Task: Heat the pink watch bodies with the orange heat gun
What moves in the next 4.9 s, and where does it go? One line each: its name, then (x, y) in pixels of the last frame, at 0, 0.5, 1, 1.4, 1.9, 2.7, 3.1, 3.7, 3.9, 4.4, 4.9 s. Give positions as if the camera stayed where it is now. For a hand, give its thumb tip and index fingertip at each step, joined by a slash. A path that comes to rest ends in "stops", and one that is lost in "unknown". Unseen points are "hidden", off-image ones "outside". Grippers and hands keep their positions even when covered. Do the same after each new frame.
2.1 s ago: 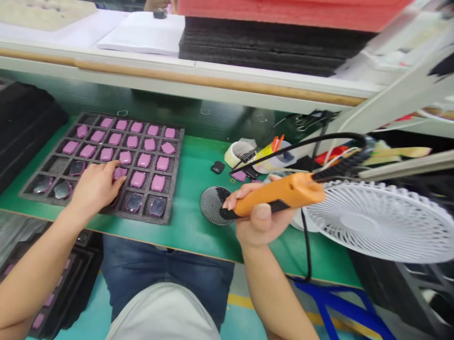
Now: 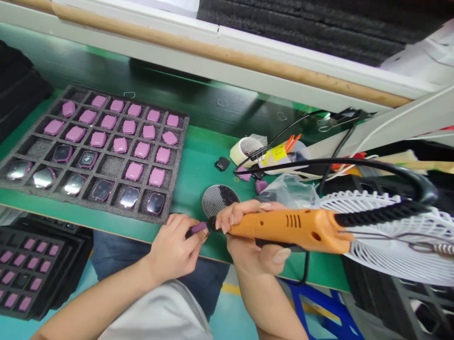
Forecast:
orange heat gun: (284, 228) (277, 228) (271, 231) (268, 228) (292, 212) (310, 231) (285, 228) (281, 230) (276, 232) (265, 229) (309, 213)
pink watch body: (198, 229) (199, 229) (199, 229) (198, 227) (197, 222) (199, 229) (199, 229) (200, 229) (200, 230) (199, 230) (205, 213)
left hand: (201, 235)/(208, 232) (201, 236)/(208, 231) (200, 237)/(207, 233) (201, 236)/(207, 232) (201, 236)/(206, 227) (206, 239)/(210, 233) (206, 239)/(209, 233) (206, 240)/(209, 233) (206, 239)/(209, 233) (206, 239)/(209, 233) (205, 225)/(215, 221)
right hand: (289, 257)/(267, 208) (280, 258)/(259, 210) (274, 264)/(251, 214) (275, 261)/(252, 213) (295, 230)/(270, 198) (319, 256)/(283, 210) (296, 257)/(261, 212) (288, 262)/(258, 213) (277, 265)/(252, 214) (265, 260)/(245, 213) (302, 223)/(286, 200)

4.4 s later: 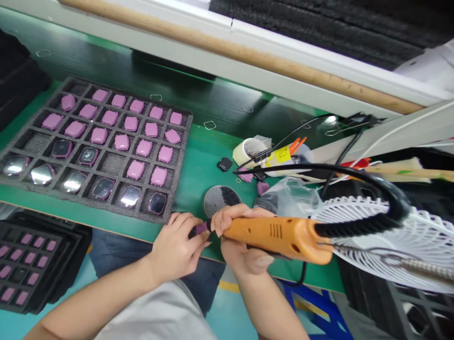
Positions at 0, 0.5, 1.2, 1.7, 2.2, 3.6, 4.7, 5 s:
orange heat gun: (271, 234) (316, 220) (303, 226) (297, 224) (317, 248) (273, 237) (306, 239) (301, 250)
pink watch body: (199, 230) (208, 218) (201, 243) (196, 237) (197, 236) stops
left hand: (206, 240)/(210, 234) (206, 225)/(215, 222) (200, 244)/(200, 234) (199, 242)/(207, 238) (198, 241)/(207, 239) (199, 242)/(206, 238) (202, 246)/(207, 238) (203, 246)/(207, 238)
right hand: (271, 267)/(250, 216) (310, 230)/(292, 204) (304, 241)/(285, 209) (292, 238)/(278, 209) (328, 279)/(290, 223) (277, 275)/(250, 222) (309, 263)/(279, 218) (307, 282)/(270, 228)

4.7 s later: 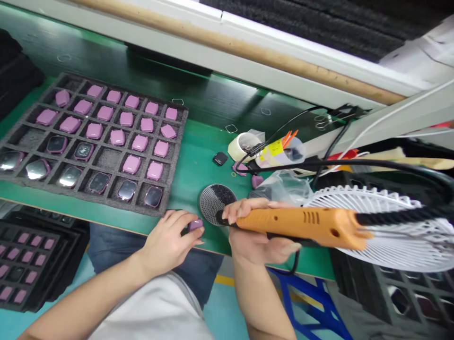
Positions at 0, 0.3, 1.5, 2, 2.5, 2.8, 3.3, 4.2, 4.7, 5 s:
orange heat gun: (294, 223) (289, 232) (266, 235) (284, 225) (287, 229) (292, 208) (287, 208) (306, 222) (278, 221) (279, 223)
pink watch body: (194, 225) (194, 224) (197, 228) (136, 188) (112, 158) (111, 158) stops
pink watch body: (131, 164) (131, 164) (131, 164) (131, 164) (131, 164) (133, 162) (143, 171) (194, 222) stops
left hand: (199, 237)/(203, 230) (200, 238)/(204, 230) (201, 236)/(199, 225) (136, 196)/(145, 186) (113, 162)/(122, 153) (134, 167)/(134, 149) (145, 179)/(148, 156) (194, 231)/(205, 224) stops
right hand: (296, 244)/(270, 205) (294, 261)/(261, 215) (262, 267)/(240, 213) (336, 260)/(270, 208) (296, 255)/(262, 209) (263, 212)/(287, 190) (281, 215)/(275, 193) (308, 246)/(282, 202) (277, 244)/(259, 203) (280, 250)/(261, 204)

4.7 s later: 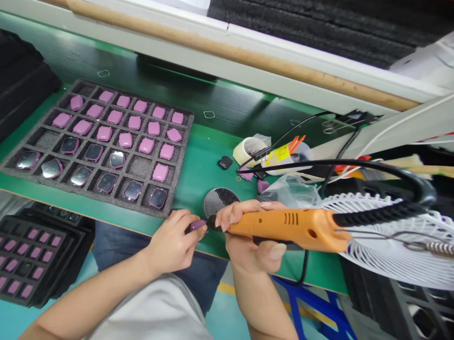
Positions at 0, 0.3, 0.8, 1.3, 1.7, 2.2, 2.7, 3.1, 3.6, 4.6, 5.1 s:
orange heat gun: (282, 226) (284, 228) (285, 227) (277, 232) (270, 232) (312, 227) (297, 219) (296, 221) (299, 222) (276, 230) (267, 231)
left hand: (196, 235)/(207, 230) (196, 235)/(208, 230) (197, 235)/(208, 230) (196, 235)/(206, 230) (195, 234)/(206, 230) (201, 238)/(207, 227) (200, 241)/(206, 232) (202, 240)/(208, 232) (203, 240)/(209, 232) stops
right hand: (281, 249)/(263, 207) (284, 254)/(266, 209) (288, 251)/(267, 209) (273, 258)/(258, 214) (265, 259)/(251, 214) (316, 248)/(288, 207) (300, 237)/(275, 205) (302, 240)/(276, 206) (303, 242)/(278, 206) (280, 258)/(255, 213) (262, 260)/(245, 215)

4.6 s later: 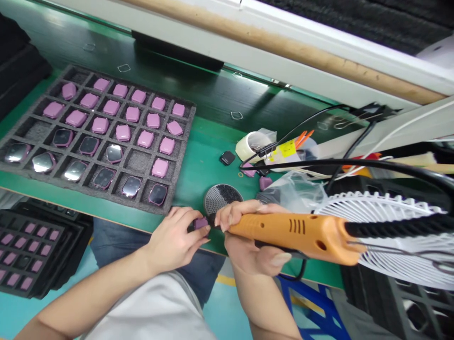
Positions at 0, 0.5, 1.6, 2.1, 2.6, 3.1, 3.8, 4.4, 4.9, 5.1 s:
orange heat gun: (287, 232) (276, 232) (298, 213) (307, 233) (291, 231) (276, 237) (303, 220) (302, 222) (302, 222) (334, 245)
right hand: (292, 264)/(262, 213) (270, 264)/(251, 215) (308, 234)/(275, 200) (319, 261)/(272, 213) (296, 262)/(261, 212) (274, 270)/(248, 214) (305, 239)/(273, 203) (309, 244)/(274, 205) (311, 247)/(273, 205) (339, 270)/(287, 215)

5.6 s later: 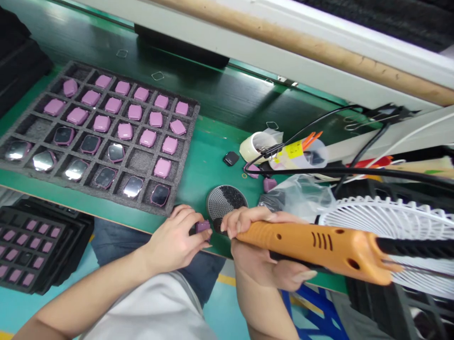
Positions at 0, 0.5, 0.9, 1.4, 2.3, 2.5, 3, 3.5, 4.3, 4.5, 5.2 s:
orange heat gun: (309, 246) (294, 248) (288, 241) (323, 248) (306, 215) (302, 216) (307, 222) (308, 233) (281, 232) (276, 232) (312, 226)
pink watch body: (201, 227) (202, 227) (202, 225) (163, 197) hidden hidden (141, 162) stops
pink watch body: (162, 167) (162, 167) (162, 167) (162, 167) (169, 166) (165, 166) (197, 220) (196, 222) (197, 223) (197, 223) (200, 226)
left hand: (208, 243)/(210, 233) (209, 241)/(211, 232) (208, 241)/(210, 232) (158, 195)/(170, 192) (168, 173)/(166, 155) (165, 170)/(166, 153) (196, 229)/(206, 222) (200, 232)/(207, 227) (199, 233)/(205, 229) (199, 233)/(205, 229) (204, 237)/(206, 225)
right hand: (319, 284)/(272, 223) (298, 288)/(260, 221) (293, 278)/(258, 218) (380, 294)/(291, 223) (298, 220)/(291, 199) (299, 226)/(286, 199) (300, 238)/(289, 203) (314, 267)/(282, 210) (276, 262)/(260, 211) (269, 258)/(256, 210) (320, 247)/(285, 207)

